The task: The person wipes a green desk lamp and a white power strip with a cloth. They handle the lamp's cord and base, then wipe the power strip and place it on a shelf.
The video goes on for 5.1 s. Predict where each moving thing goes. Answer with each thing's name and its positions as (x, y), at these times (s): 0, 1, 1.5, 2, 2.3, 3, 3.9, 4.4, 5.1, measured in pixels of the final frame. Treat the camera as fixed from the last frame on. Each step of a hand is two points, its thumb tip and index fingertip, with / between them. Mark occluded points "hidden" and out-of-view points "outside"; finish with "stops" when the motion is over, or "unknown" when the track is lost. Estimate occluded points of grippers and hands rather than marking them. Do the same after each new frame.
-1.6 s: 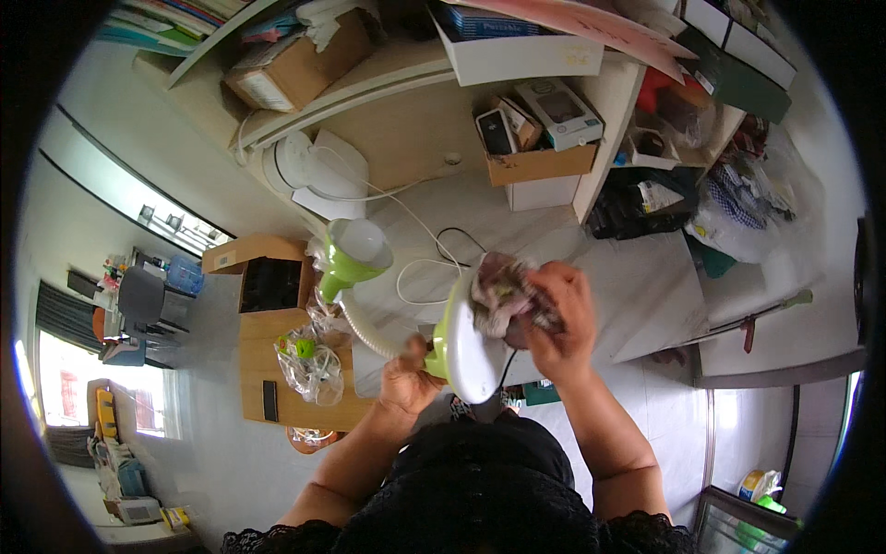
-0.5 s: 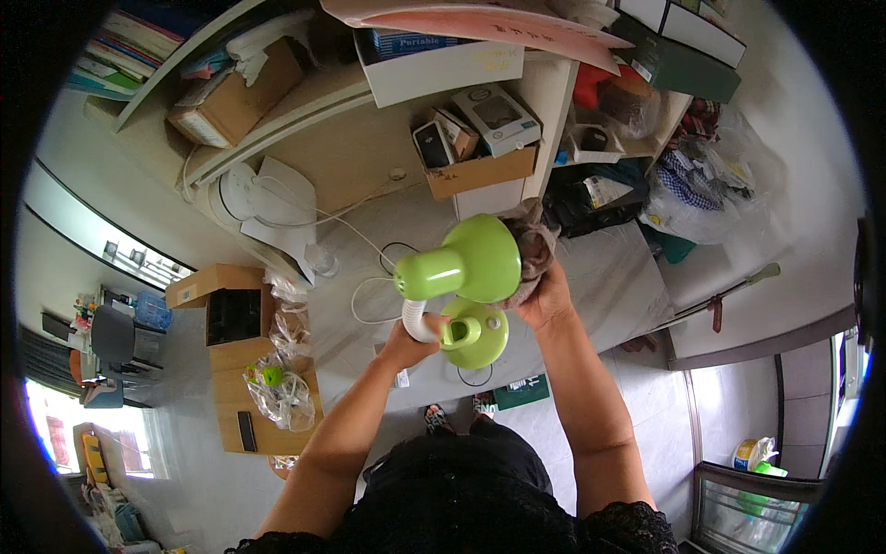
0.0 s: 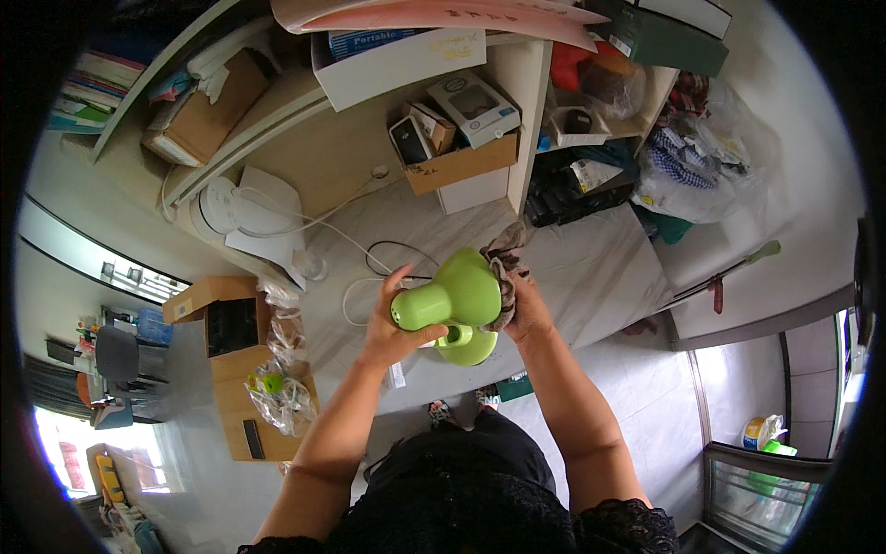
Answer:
green desk lamp: (457, 305) (361, 317) (358, 306) (368, 297) (370, 294) (367, 294) (325, 315) (295, 311) (240, 325)
pinkish-brown cloth: (507, 270) (418, 310) (410, 345) (420, 336) (415, 325) (479, 320) (517, 282) (531, 288) (531, 288)
left hand: (442, 327)/(422, 281) (332, 355)/(318, 294) (319, 350)/(314, 291) (319, 328)/(314, 284) (334, 325)/(317, 280) (318, 309)/(305, 294) (224, 340)/(236, 326) (189, 353)/(205, 328) (171, 384)/(177, 363)
right hand: (504, 267)/(494, 254) (411, 306)/(422, 263) (415, 343)/(411, 314) (411, 325)/(416, 301) (418, 350)/(406, 316) (492, 331)/(489, 299) (517, 301)/(519, 263) (462, 329)/(462, 316) (482, 324)/(486, 290)

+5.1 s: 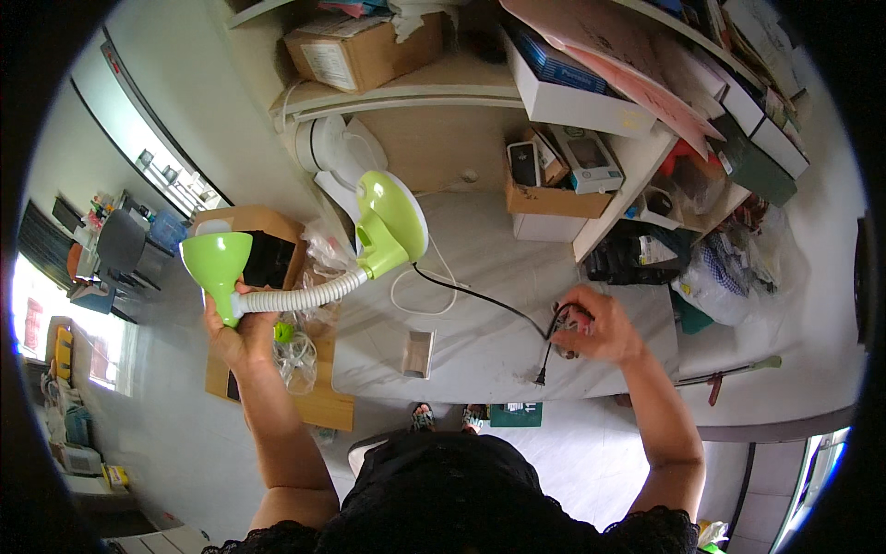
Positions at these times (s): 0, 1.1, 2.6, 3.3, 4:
green desk lamp: (312, 263) (321, 235) (325, 240) (409, 346) (343, 244)
left hand: (209, 293)/(223, 274) (194, 284)/(211, 246) (226, 278)/(235, 252) (302, 298)/(358, 268) (227, 279)/(243, 250)
right hand: (555, 343)/(565, 316) (484, 353)/(493, 343) (536, 402)/(548, 391) (551, 245)/(602, 223) (524, 390)/(524, 383)

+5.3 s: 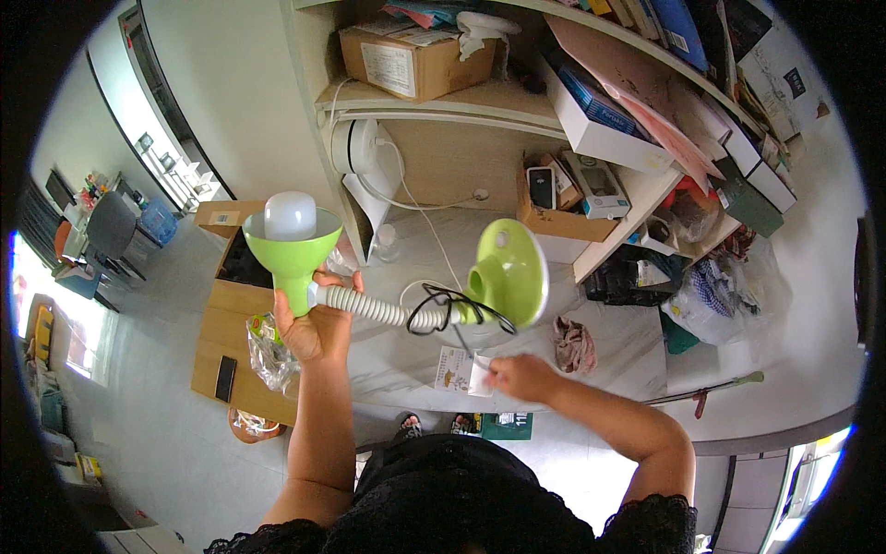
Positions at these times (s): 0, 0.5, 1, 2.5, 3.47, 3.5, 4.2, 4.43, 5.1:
green desk lamp: (390, 284) (453, 307) (506, 304) (522, 258) (500, 200) (498, 199) (492, 194) (497, 200) (499, 203)
left hand: (275, 290)/(295, 261) (349, 307)/(377, 249) (416, 261)/(459, 230) (472, 215)/(482, 201) (441, 241)/(427, 218) (436, 254)/(422, 231) (413, 357)/(400, 341) (414, 363)/(401, 346) (432, 363)/(423, 348)
right hand: (488, 384)/(495, 373) (492, 319)/(502, 310) (461, 267)/(452, 264) (484, 312)/(487, 281) (471, 207)/(483, 204) (470, 203)/(483, 201) (486, 181)/(502, 171) (490, 189)/(507, 178) (490, 271)/(500, 252)

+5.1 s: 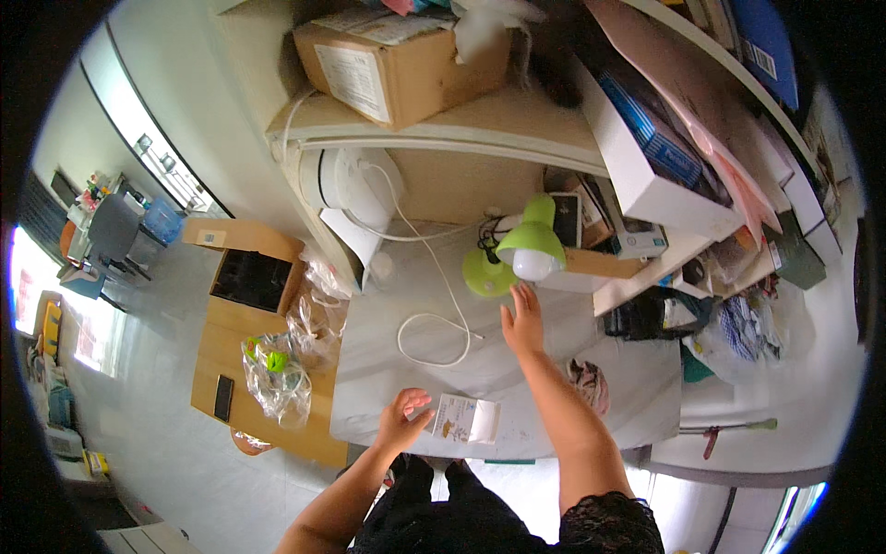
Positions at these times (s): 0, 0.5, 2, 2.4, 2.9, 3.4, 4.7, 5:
pinkish-brown cloth: (590, 386) (581, 369) (440, 349) (440, 349) (440, 349) (440, 349) (429, 376) (444, 325)
round white power strip: (335, 179) (335, 179) (335, 179) (334, 173) (353, 188) (393, 369) (427, 357) (450, 375)
left hand: (431, 413)/(423, 394) (461, 450)/(478, 398) (381, 323)/(339, 282) (350, 229)/(306, 206) (362, 246)/(320, 222) (399, 399)/(396, 348) (467, 389)/(411, 315) (467, 407)/(415, 328)
right hand: (501, 308)/(512, 286) (583, 381)/(587, 363) (433, 304)/(444, 282) (328, 196)/(360, 132) (354, 223)/(379, 142) (411, 414)/(392, 340) (446, 367)/(444, 341) (446, 298)/(454, 285)

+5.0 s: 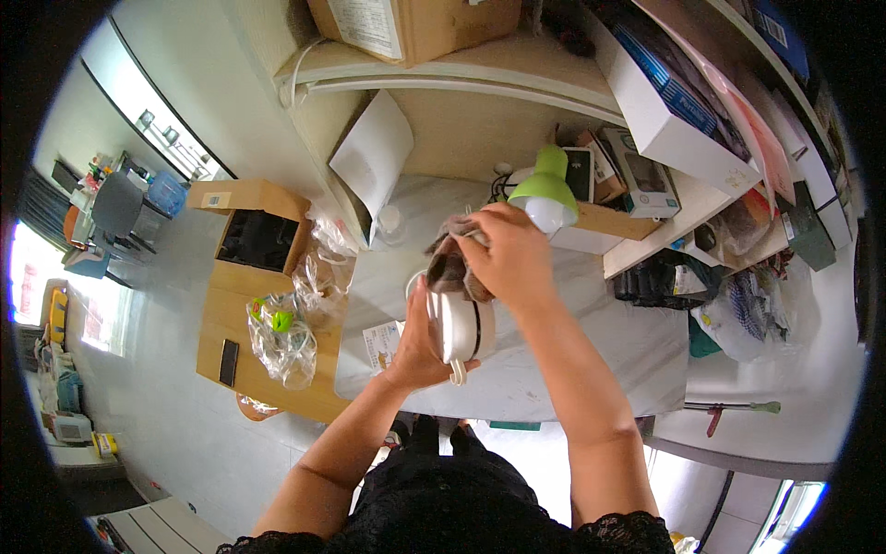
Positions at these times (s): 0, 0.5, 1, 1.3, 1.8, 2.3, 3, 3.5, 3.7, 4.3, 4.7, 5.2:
pinkish-brown cloth: (457, 260) (490, 291) (451, 304) (447, 324) (455, 314) (470, 346) (455, 317) (478, 321) (498, 343) (510, 349) (468, 331) (492, 304)
round white power strip: (460, 324) (427, 277) (436, 289) (442, 289) (433, 270) (436, 269) (418, 273) (423, 273) (428, 279) (436, 284) (423, 268) (430, 272)
left hand: (476, 361)/(424, 276) (459, 318)/(394, 247) (410, 270)/(423, 258) (424, 276)/(426, 258) (403, 260)/(424, 249) (428, 275)/(401, 238) (384, 267)/(435, 271) (385, 261)/(438, 255) (382, 258)/(421, 249) (395, 265)/(443, 261) (382, 263)/(435, 265) (420, 281)/(410, 248)
right hand: (457, 243)/(466, 229) (500, 314)/(483, 282) (466, 330)/(444, 316) (474, 337)/(454, 338) (487, 325)/(462, 311) (488, 321)/(475, 300) (463, 343)/(447, 299) (462, 339)/(447, 306) (480, 348)/(461, 329) (480, 358)/(470, 345) (452, 344)/(427, 319) (464, 329)/(446, 306)

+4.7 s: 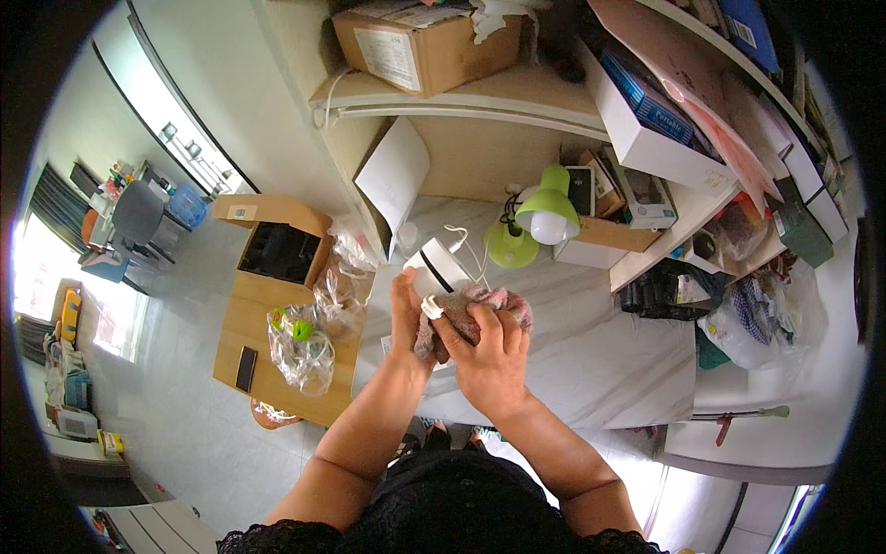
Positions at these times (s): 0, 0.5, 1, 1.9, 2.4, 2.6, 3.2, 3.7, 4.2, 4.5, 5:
pinkish-brown cloth: (473, 316) (496, 285) (494, 304) (446, 311) (460, 300) (477, 288) (452, 307) (460, 316) (450, 340) (452, 338) (452, 359)
round white power strip: (438, 274) (443, 278) (440, 280) (415, 309) (418, 314) (421, 313) (411, 307) (412, 304) (416, 302) stops
left hand: (401, 267)/(448, 272) (435, 283)/(426, 257) (418, 278)/(439, 261) (382, 292)/(434, 270) (375, 296)/(418, 279) (373, 295)/(417, 277) (372, 285)/(418, 268) (370, 284)/(414, 267) (368, 285)/(412, 270) (371, 287)/(416, 267) (378, 291)/(417, 266)
right hand: (462, 342)/(440, 317) (473, 325)/(456, 303) (481, 335)/(464, 322) (460, 334)/(452, 309) (459, 297)/(459, 276) (478, 279)/(483, 268) (457, 309)/(446, 283) (463, 316)/(448, 292) (456, 352)/(438, 323) (457, 349)/(445, 317) (458, 349)/(449, 317)

